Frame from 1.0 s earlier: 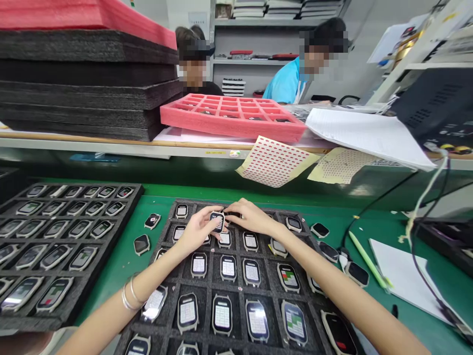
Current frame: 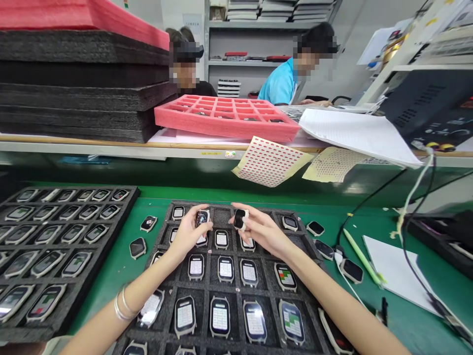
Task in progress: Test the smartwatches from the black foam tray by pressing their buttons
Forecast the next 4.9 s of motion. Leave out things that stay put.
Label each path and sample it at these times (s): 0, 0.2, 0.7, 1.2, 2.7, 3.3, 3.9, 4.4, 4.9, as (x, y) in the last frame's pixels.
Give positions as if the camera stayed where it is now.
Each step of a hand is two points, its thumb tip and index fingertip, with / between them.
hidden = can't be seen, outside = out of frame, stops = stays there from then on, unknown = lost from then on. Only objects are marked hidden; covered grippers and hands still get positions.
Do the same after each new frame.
silver smartwatch: (202, 218) (203, 221) (206, 225) (206, 226) (203, 223) (211, 224) stops
silver smartwatch: (240, 219) (239, 229) (238, 232) (237, 228) stops
left hand: (213, 220)/(210, 205) (214, 224)/(212, 208) (215, 227)/(217, 213) (215, 229)/(217, 215) (213, 226)/(212, 211) (210, 224)/(216, 211) stops
right hand: (243, 218)/(234, 202) (245, 228)/(231, 211) (245, 232)/(230, 219) (242, 228)/(230, 215) (240, 227)/(228, 214) (240, 224)/(230, 210) (237, 227)/(230, 211) (241, 222)/(231, 210) (240, 224)/(231, 211)

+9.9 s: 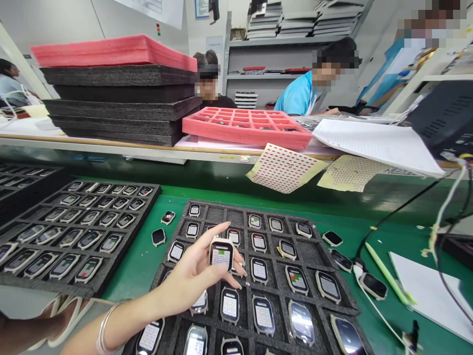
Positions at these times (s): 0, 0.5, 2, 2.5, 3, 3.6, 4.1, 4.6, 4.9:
silver smartwatch: (221, 256) (219, 252) (219, 249) (219, 249) (217, 247) (224, 255) (223, 253) stops
silver smartwatch: hidden (353, 262) hidden hidden (309, 246) (271, 263) (260, 259) (260, 263) (257, 259)
left hand: (229, 260)/(230, 222) (227, 252)/(226, 221) (230, 259)/(228, 222) (231, 260)/(229, 223) (230, 255)/(224, 220) (231, 268)/(228, 229) (234, 265)/(230, 228) (232, 254)/(233, 232) (235, 264)/(226, 222)

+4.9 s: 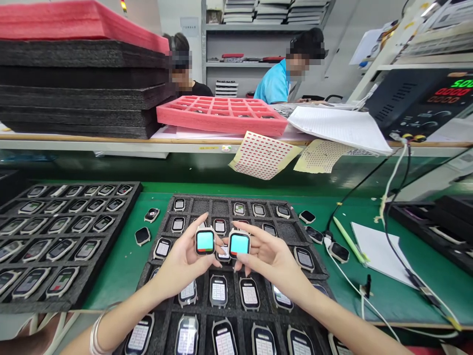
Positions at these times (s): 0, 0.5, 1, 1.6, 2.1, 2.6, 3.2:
silver smartwatch: (205, 242) (202, 213) (198, 204) stops
silver smartwatch: (239, 208) (240, 208) (240, 208) (236, 202) (241, 223) (246, 236) (248, 241)
silver smartwatch: (239, 244) (229, 209) (223, 205) stops
silver smartwatch: (179, 204) (179, 204) (184, 202) (181, 200) (203, 226) (209, 236) (208, 238)
left hand: (219, 251)/(210, 212) (211, 219)/(202, 192) (190, 205)/(196, 196) (188, 205)/(185, 197) (205, 244)/(213, 213) (214, 240)/(218, 216) (210, 242)/(214, 208)
right hand: (239, 255)/(233, 223) (227, 219)/(224, 200) (244, 210)/(240, 203) (234, 208)/(234, 197) (237, 237)/(236, 209) (244, 230)/(239, 222) (250, 237)/(240, 222)

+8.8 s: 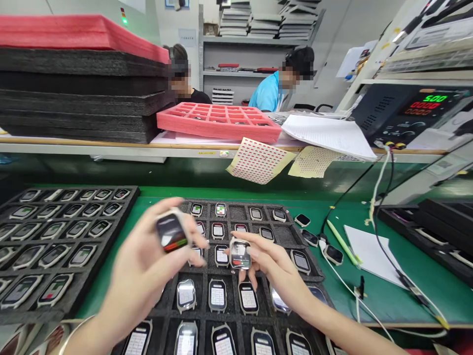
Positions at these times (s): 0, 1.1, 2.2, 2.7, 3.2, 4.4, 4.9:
silver smartwatch: (240, 253) (243, 254) (242, 257) (243, 225) (239, 212) hidden (245, 214)
silver smartwatch: (172, 232) (202, 235) (206, 242) (199, 226) (178, 200) (182, 211) (182, 211)
silver smartwatch: (256, 213) (256, 213) (256, 213) hidden hidden (258, 217) (239, 210)
silver smartwatch: (279, 214) (279, 214) (279, 214) (279, 214) (279, 214) (299, 215) (353, 244)
left hand: (189, 241)/(185, 209) (216, 243)/(207, 207) (222, 255)/(210, 212) (211, 234)/(196, 199) (188, 207)/(184, 191) (264, 219)/(263, 213) (245, 215)/(247, 208)
right hand: (247, 246)/(232, 232) (247, 265)/(236, 231) (244, 271)/(236, 234) (241, 235)/(237, 210) (241, 217)/(238, 205) (277, 217)/(276, 206) (284, 249)/(281, 222)

